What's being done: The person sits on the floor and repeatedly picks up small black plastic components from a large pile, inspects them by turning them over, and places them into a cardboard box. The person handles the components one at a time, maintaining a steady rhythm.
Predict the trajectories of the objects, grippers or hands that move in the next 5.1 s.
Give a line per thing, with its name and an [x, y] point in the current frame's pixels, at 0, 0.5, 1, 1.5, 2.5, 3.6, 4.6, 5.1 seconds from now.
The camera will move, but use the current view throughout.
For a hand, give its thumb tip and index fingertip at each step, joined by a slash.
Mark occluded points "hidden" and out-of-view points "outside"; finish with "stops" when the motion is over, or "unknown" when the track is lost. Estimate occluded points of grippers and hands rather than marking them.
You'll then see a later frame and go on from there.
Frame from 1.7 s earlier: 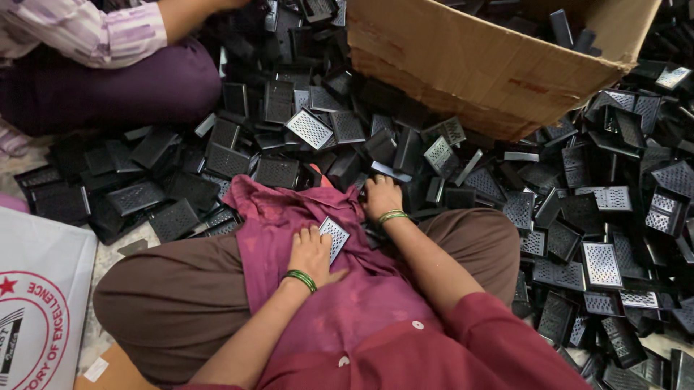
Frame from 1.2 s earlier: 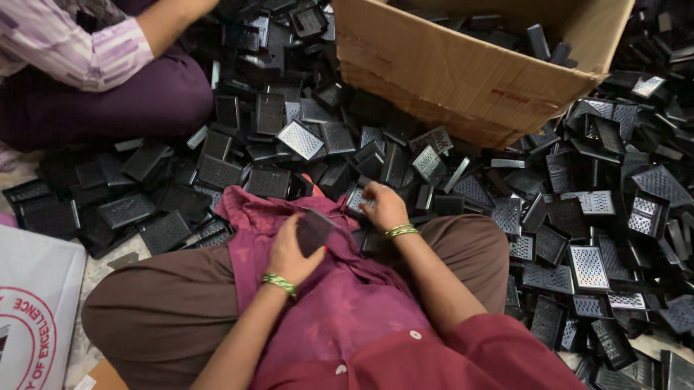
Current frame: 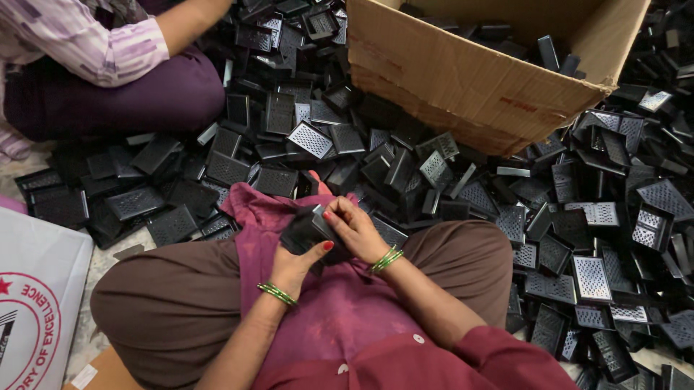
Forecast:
black perforated plastic case half: [300, 234] [299, 234] [298, 224] [200, 224] [318, 249] [315, 251] hidden hidden
black plastic case with glossy edge: [329, 225] [332, 213] [377, 201] [382, 209] [338, 251] [326, 249] [341, 179] [586, 29]
left hand: [330, 246]/[321, 221] [324, 236]/[315, 224] [307, 230]/[299, 212] [172, 261]/[179, 213] [336, 276]/[325, 234] [340, 283]/[306, 227] [295, 226]/[292, 225] [283, 216]/[273, 214]
right hand: [327, 215]/[329, 219] [333, 220]/[339, 215] [400, 179]/[391, 183] [395, 193]/[380, 195] [332, 254]/[330, 211] [340, 285]/[325, 221] [362, 218]/[358, 188] [567, 39]/[602, 26]

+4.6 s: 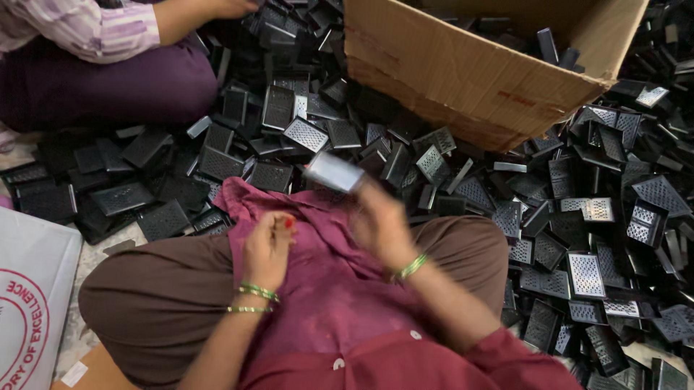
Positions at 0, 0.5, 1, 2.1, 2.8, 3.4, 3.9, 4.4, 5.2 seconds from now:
black plastic case with glossy edge: [335, 173] [585, 22] [480, 34] stops
black plastic case half: [269, 175] [269, 175] [278, 183] [295, 218] [295, 217] [292, 214] [298, 218] [295, 223] [291, 218]
left hand: [290, 221]/[286, 220] [277, 211]/[267, 209] [279, 206]/[279, 167] [280, 212]/[297, 205] [258, 208]/[268, 197] [271, 229]/[290, 199] [286, 243]/[291, 199] [292, 249]/[285, 206] [286, 209]/[278, 217]
right hand: [357, 213]/[353, 183] [566, 32]/[601, 19] [368, 208]/[373, 185] [304, 237]/[306, 197] [305, 239]/[307, 197] [304, 257]/[311, 201] [305, 263]/[314, 206] [306, 268]/[310, 208] [308, 250]/[305, 216]

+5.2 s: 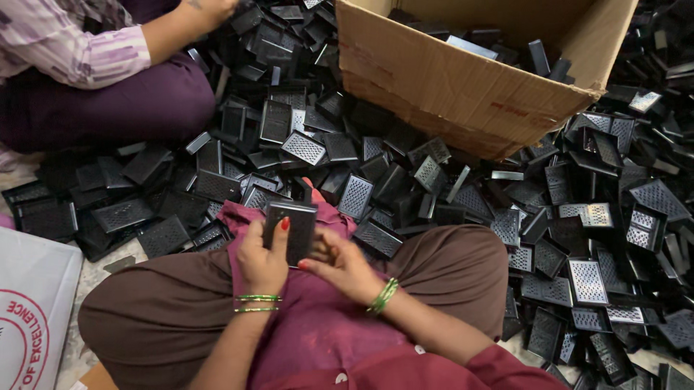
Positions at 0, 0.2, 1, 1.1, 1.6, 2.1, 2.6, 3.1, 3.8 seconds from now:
black plastic case half: [290, 232] [293, 221] [509, 51] stops
black perforated plastic case half: [355, 196] [355, 196] [357, 202] [355, 205] [331, 196] [289, 231] [295, 225] [303, 224] [304, 228]
black plastic case half: hidden hidden hidden [401, 175] [380, 189] [327, 218] [317, 226] [321, 225] [315, 230]
left hand: [285, 222]/[277, 230] [287, 225]/[281, 222] [358, 226]/[341, 205] [352, 226]/[338, 211] [320, 212]/[321, 197] [313, 247]/[290, 218] [306, 240]/[284, 211] [314, 245]/[297, 214] [316, 243]/[297, 214]
right hand: [308, 263]/[304, 229] [318, 250]/[320, 218] [387, 194]/[385, 160] [388, 199]/[388, 170] [398, 193]/[400, 172] [330, 240]/[328, 212] [337, 243]/[331, 217] [331, 253]/[322, 218] [326, 266]/[314, 238]

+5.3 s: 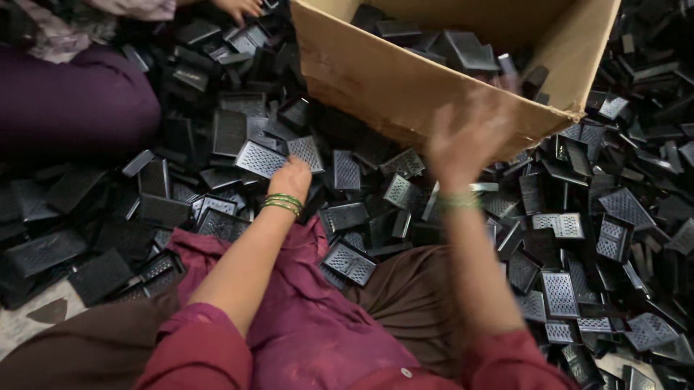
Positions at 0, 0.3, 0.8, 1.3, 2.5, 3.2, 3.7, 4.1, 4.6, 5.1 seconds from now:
shiny perforated plastic case half: [260, 160] [282, 152] [314, 345] [281, 281] [286, 277] hidden hidden hidden hidden hidden
black plastic case half: hidden [355, 206] [335, 209] [305, 258] [299, 255] [262, 270] [268, 272] [468, 58] hidden hidden
black perforated plastic case half: hidden hidden hidden hidden [305, 198] [305, 198] [305, 198] [305, 198] [305, 195] [267, 223]
left hand: [299, 170]/[298, 165] [277, 168]/[269, 174] [306, 356]/[297, 343] [313, 274]/[276, 239] [300, 275]/[282, 235] [224, 254]/[246, 258] [236, 252]/[251, 256] [305, 207]/[286, 198] [300, 207]/[289, 194] [279, 234]/[246, 221]
right hand: [448, 108]/[480, 86] [338, 225]/[326, 204] [348, 220]/[346, 208] [320, 255]/[305, 245] [318, 281]/[306, 236] [280, 303]/[274, 260] [281, 294]/[273, 259] [467, 105]/[486, 73] [481, 82]/[486, 76] [343, 200]/[353, 174]

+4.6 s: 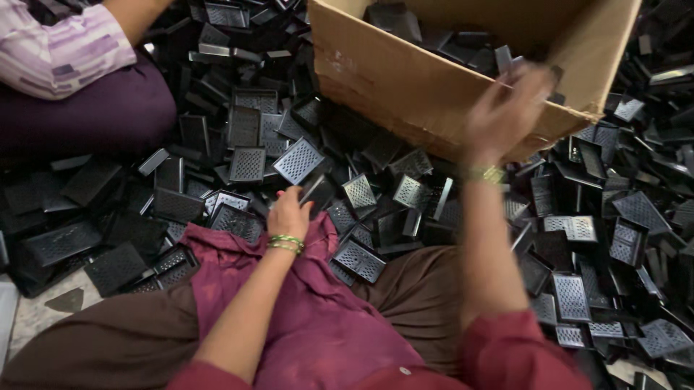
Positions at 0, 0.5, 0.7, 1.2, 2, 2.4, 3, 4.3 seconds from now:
black perforated plastic case half: [314, 193] [277, 220] [273, 217] [262, 206] [299, 244] [299, 250] [320, 246] hidden
black plastic case half: hidden [360, 186] [364, 185] [339, 224] [314, 232] [310, 237] [327, 233] [562, 37]
left hand: [309, 205]/[298, 192] [288, 232]/[255, 218] [291, 225]/[266, 209] [292, 217]/[271, 211] [304, 239]/[289, 204] [301, 250]/[293, 211] [333, 254]/[321, 227] [318, 205]/[305, 197]
right hand: [494, 82]/[499, 76] [351, 199]/[362, 173] [351, 193]/[368, 165] [337, 227]/[337, 204] [314, 256]/[321, 204] [312, 258]/[319, 207] [341, 233]/[332, 200] [540, 69]/[582, 66]

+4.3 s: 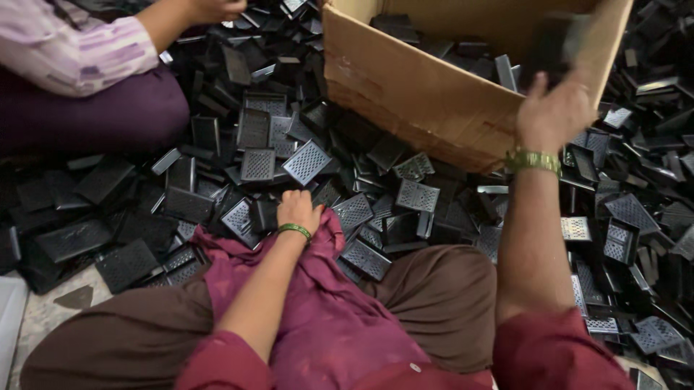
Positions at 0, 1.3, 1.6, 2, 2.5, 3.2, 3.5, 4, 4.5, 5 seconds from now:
black plastic case: hidden [326, 242] [332, 235] [334, 243] [335, 243] [313, 241] [467, 118] [565, 82] hidden hidden
black perforated plastic case half: [306, 163] [306, 163] [306, 163] [306, 163] [306, 163] [306, 163] [306, 163] [299, 171] [297, 234] [303, 239]
black plastic case half: hidden hidden hidden hidden hidden hidden hidden hidden [334, 177] [315, 231]
left hand: [321, 208]/[308, 200] [328, 248]/[311, 223] [335, 261]/[314, 218] [338, 275]/[314, 220] [326, 253]/[331, 229] [303, 236]/[301, 235] [319, 186]/[304, 175] [301, 198]/[275, 169] [281, 246]/[267, 219] [310, 245]/[294, 211]
right hand: [535, 78]/[574, 76] [346, 225]/[334, 216] [339, 233]/[339, 209] [352, 249]/[336, 210] [339, 226]/[332, 221] [332, 230]/[330, 233] [466, 129]/[480, 119] [584, 58]/[613, 58] [336, 189]/[342, 175] [319, 250]/[316, 218]

